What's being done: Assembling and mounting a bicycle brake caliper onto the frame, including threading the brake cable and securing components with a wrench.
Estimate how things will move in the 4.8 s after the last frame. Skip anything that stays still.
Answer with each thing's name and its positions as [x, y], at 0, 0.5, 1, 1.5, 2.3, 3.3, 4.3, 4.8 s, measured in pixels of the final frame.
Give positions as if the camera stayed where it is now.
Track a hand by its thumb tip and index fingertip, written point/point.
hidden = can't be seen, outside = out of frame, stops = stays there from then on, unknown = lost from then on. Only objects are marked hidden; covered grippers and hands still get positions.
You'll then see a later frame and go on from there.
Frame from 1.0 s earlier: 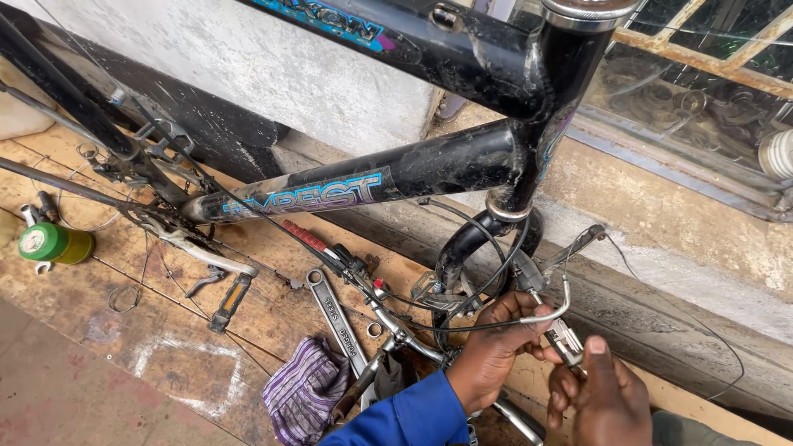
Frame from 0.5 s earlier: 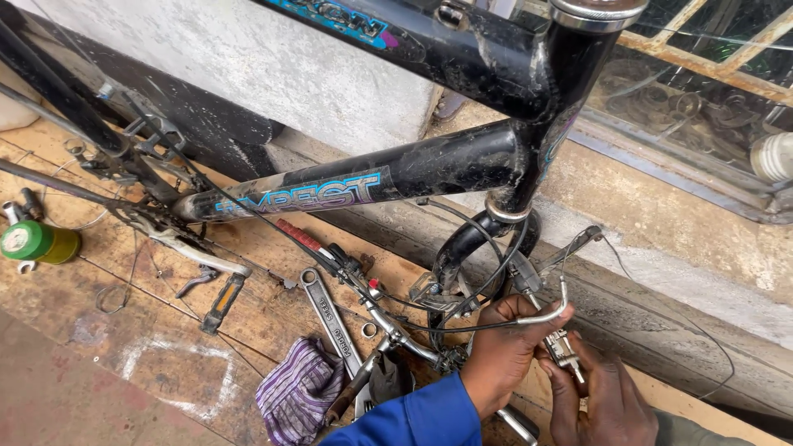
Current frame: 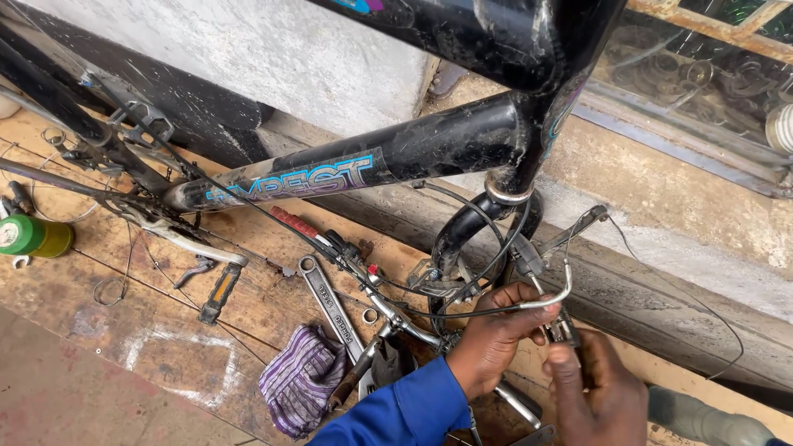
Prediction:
folding metal multi-tool: [559, 330] [565, 325] [566, 334] [556, 334] [560, 312] hidden [565, 386] hidden
left hand: [557, 310]/[547, 309] [562, 309]/[549, 309] [584, 296]/[554, 313] [549, 312]/[568, 305] [526, 313]/[535, 306] [473, 303]/[425, 265] [371, 375]/[368, 365] [364, 394]/[364, 400]
right hand: [558, 346]/[550, 354] [584, 321]/[535, 352] [571, 341]/[585, 313] [569, 323]/[544, 355] [584, 343]/[567, 303] [516, 272]/[538, 302] [514, 366]/[527, 382] [398, 420]/[399, 372]

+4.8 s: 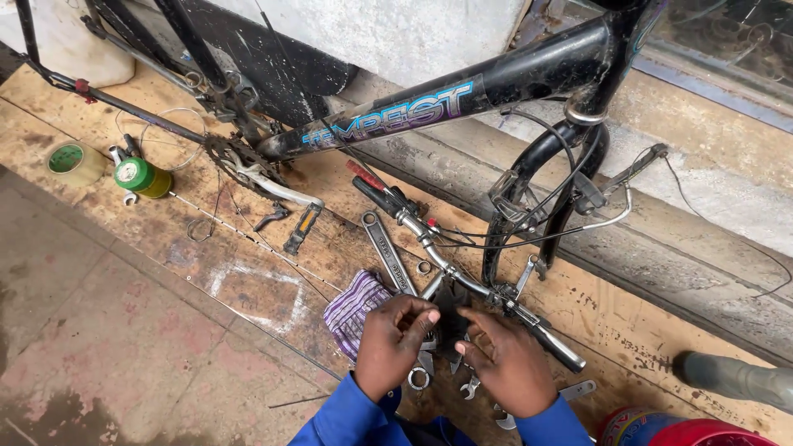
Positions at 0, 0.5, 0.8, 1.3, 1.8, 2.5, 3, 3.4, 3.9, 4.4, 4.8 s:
purple and white striped cloth: [354, 313] [354, 313] [374, 303] [394, 221] [394, 229] [400, 263] [420, 277] [427, 288] [432, 292] [429, 290] [421, 257]
left hand: [437, 312]/[436, 318] [375, 283]/[400, 288] [376, 310]/[379, 307] [365, 216]/[424, 215] [407, 253]/[423, 274] [395, 259]/[416, 281] [408, 269]/[423, 292] [415, 277]/[433, 299] [422, 290]/[419, 309] [423, 288]/[416, 312] [412, 256]/[436, 273]
right hand: [460, 348]/[461, 308] [456, 331]/[470, 362] [451, 324]/[447, 314] [346, 310]/[372, 264] [337, 329]/[395, 244] [385, 330]/[378, 289] [392, 329]/[409, 277] [416, 335]/[410, 320] [418, 348]/[422, 336] [420, 349]/[425, 338] [385, 314]/[403, 261]

